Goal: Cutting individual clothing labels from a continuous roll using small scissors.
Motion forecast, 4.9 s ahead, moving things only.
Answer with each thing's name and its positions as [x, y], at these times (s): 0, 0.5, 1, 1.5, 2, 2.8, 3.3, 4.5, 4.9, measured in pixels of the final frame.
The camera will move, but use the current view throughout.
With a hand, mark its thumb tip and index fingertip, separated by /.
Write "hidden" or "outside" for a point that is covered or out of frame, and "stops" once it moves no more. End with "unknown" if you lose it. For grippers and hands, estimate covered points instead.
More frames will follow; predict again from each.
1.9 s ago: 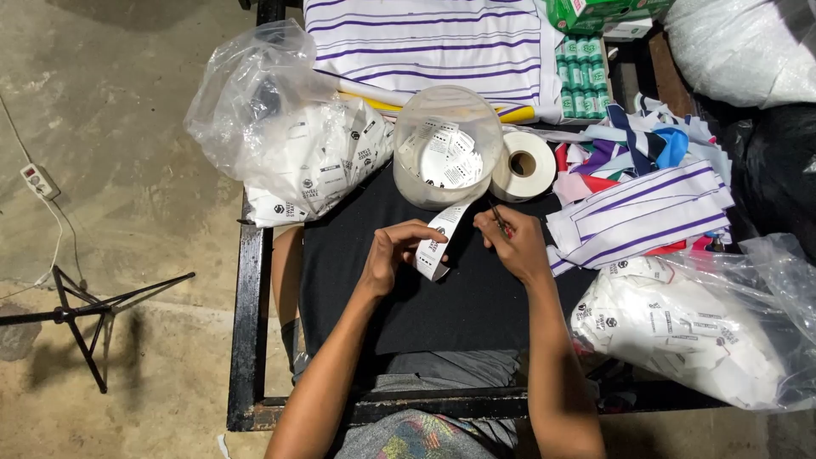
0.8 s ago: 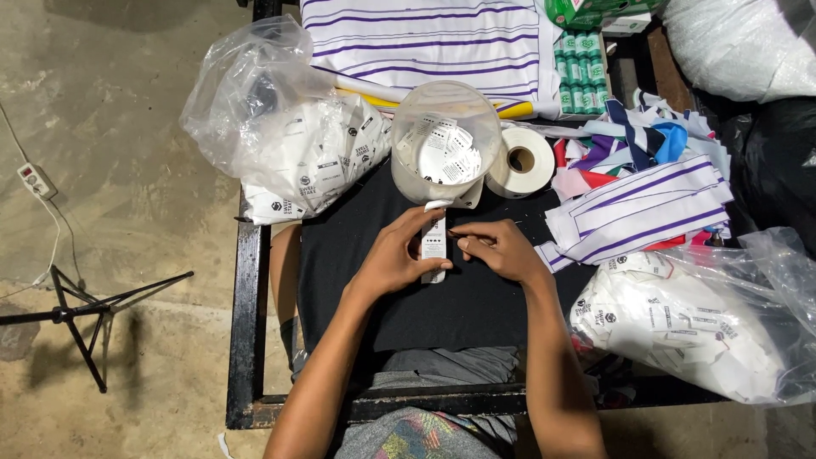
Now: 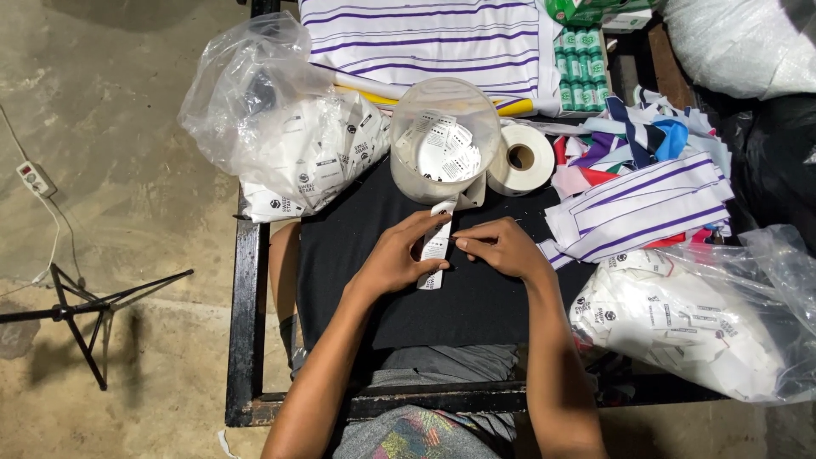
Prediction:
left hand: [445, 264]/[450, 214] [445, 267]/[452, 218] [449, 264]/[453, 225] stops

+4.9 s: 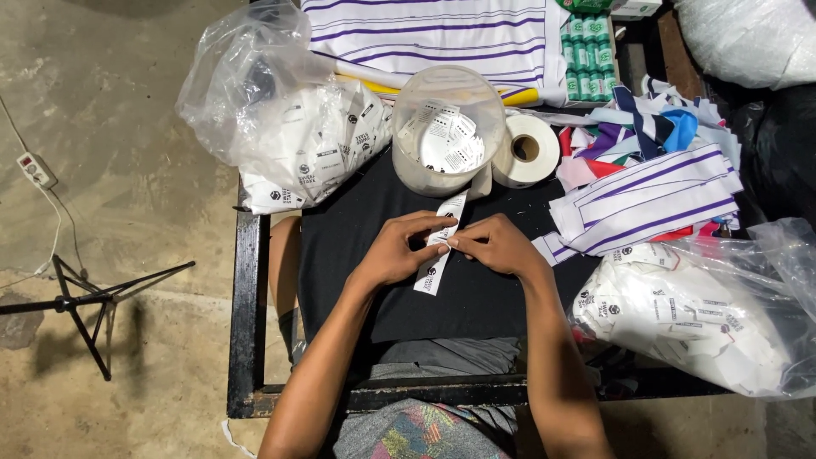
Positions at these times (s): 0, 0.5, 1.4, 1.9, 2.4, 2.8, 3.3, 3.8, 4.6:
small red-handled scissors: [450, 241] [448, 243] [445, 242] [443, 242] [456, 237] [491, 217] [493, 212] [492, 212] [488, 217]
white printed clothing label: hidden hidden hidden hidden [431, 266] [406, 256] [436, 206] [454, 136] hidden
left hand: [446, 249]/[455, 223] [446, 250]/[455, 222] [447, 251]/[456, 225] [445, 249]/[458, 223] [443, 249]/[451, 213] [414, 245]/[420, 212] [437, 174]/[435, 164] [464, 121]/[469, 120] [484, 122]/[497, 116]
right hand: [453, 241]/[438, 238] [451, 241]/[437, 238] [448, 239]/[441, 252] [446, 240]/[434, 246] [461, 246]/[452, 244] [470, 221]/[472, 224] [479, 216]/[486, 225] stops

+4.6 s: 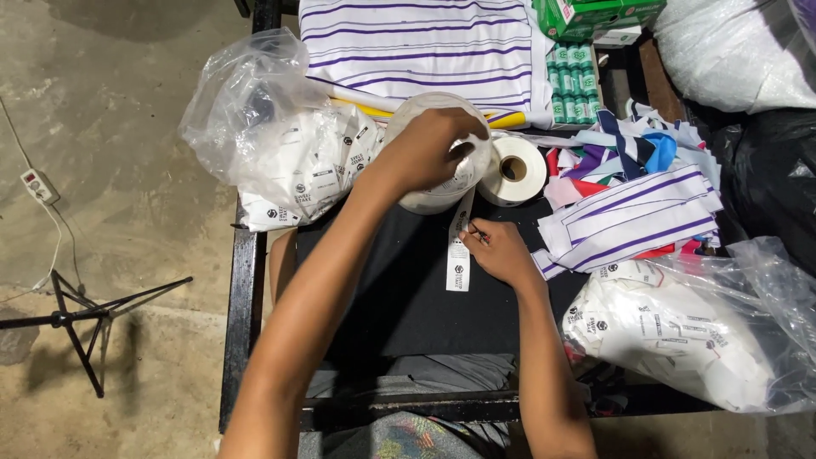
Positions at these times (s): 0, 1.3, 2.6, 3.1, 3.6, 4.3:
small red-handled scissors: [478, 235] [496, 215] [453, 259] [447, 263] stops
left hand: [471, 145]/[483, 139] [428, 264]/[433, 253] [426, 277]/[436, 235] stops
right hand: [468, 236]/[471, 244] [486, 211]/[482, 209] [454, 261]/[446, 262] [448, 266]/[442, 269] stops

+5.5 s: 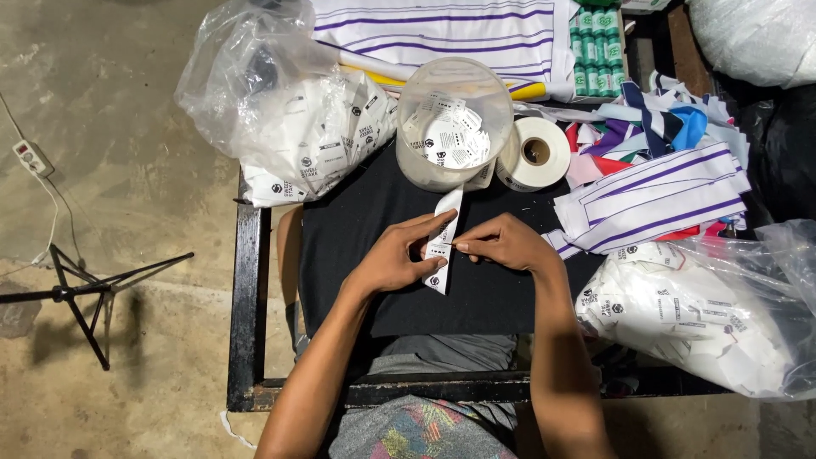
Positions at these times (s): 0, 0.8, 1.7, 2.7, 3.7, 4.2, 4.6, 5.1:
small red-handled scissors: [455, 245] [454, 245] [451, 245] [449, 246] [447, 245] [505, 223] [524, 191] [531, 187]
white printed clothing label: hidden hidden hidden hidden [437, 269] [428, 276] [408, 261] [449, 138]
left hand: [443, 261]/[457, 210] [444, 262]/[456, 211] [444, 263]/[456, 211] [444, 264]/[458, 212] [445, 265]/[458, 213] [428, 272]/[443, 233] [414, 244]/[418, 224] [474, 107]/[480, 101]
right hand: [462, 248]/[451, 244] [460, 247]/[447, 243] [457, 247]/[443, 243] [453, 247]/[440, 242] [448, 247]/[436, 242] [502, 217]/[486, 212] [502, 190]/[509, 173] [512, 184]/[514, 166]

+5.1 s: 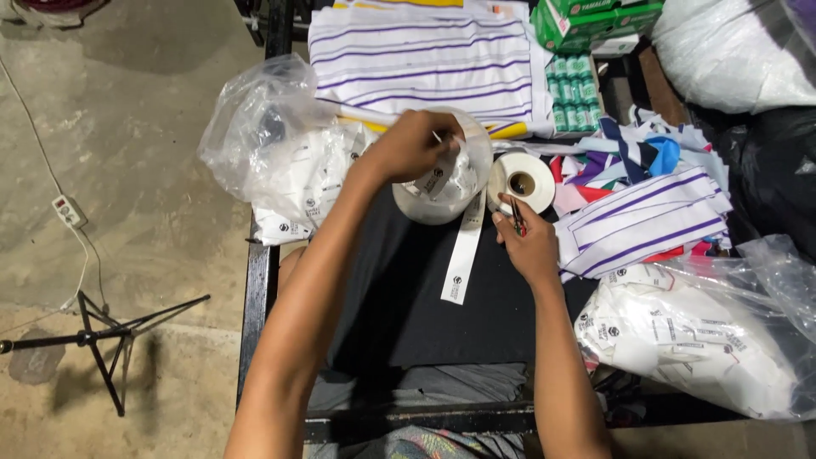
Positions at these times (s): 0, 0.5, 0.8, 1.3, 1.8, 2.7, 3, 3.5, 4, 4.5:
small red-handled scissors: [516, 215] [515, 217] [521, 217] [521, 217] [536, 222] [545, 219] [539, 237] [482, 249] [508, 234] [506, 238]
left hand: [456, 146]/[462, 141] [443, 167]/[450, 158] [465, 241]/[466, 239] [455, 264]/[458, 258] [453, 298]/[457, 276] [465, 325]/[467, 323] [458, 292]/[467, 266] [447, 266]/[446, 253] [458, 273]/[461, 264] [460, 292]/[475, 265]
right hand: [499, 214]/[500, 197] [498, 215]/[500, 196] [505, 212]/[507, 190] [505, 216]/[507, 192] [524, 215]/[533, 190] [530, 205]/[543, 186] [549, 208]/[537, 191] [479, 235]/[469, 237] [515, 219]/[501, 223] [511, 221]/[499, 225]

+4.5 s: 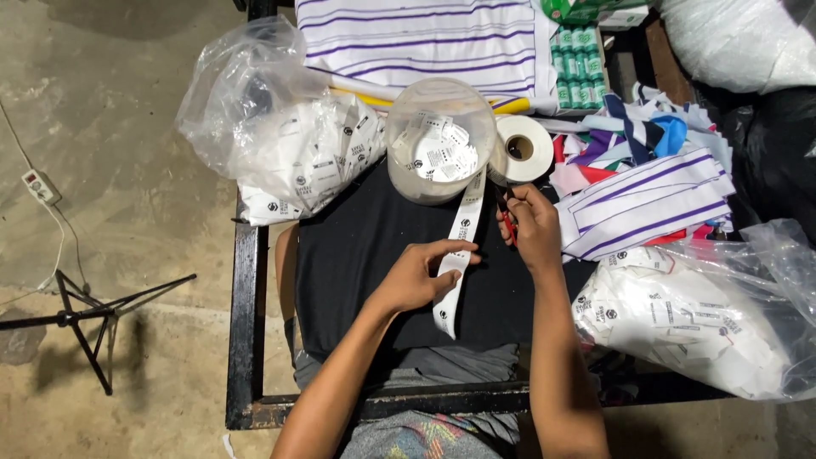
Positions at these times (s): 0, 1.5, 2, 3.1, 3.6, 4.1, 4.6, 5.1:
small red-handled scissors: [507, 221] [428, 226] [449, 237] [442, 252] [446, 252] stops
left hand: [459, 276]/[475, 248] [427, 231]/[438, 224] [440, 246]/[452, 247] [451, 258]/[458, 247] [452, 256]/[464, 248] stops
right hand: [513, 202]/[500, 206] [471, 237]/[469, 217] [484, 241]/[479, 225] [471, 251]/[465, 229] [466, 253]/[457, 233] stops

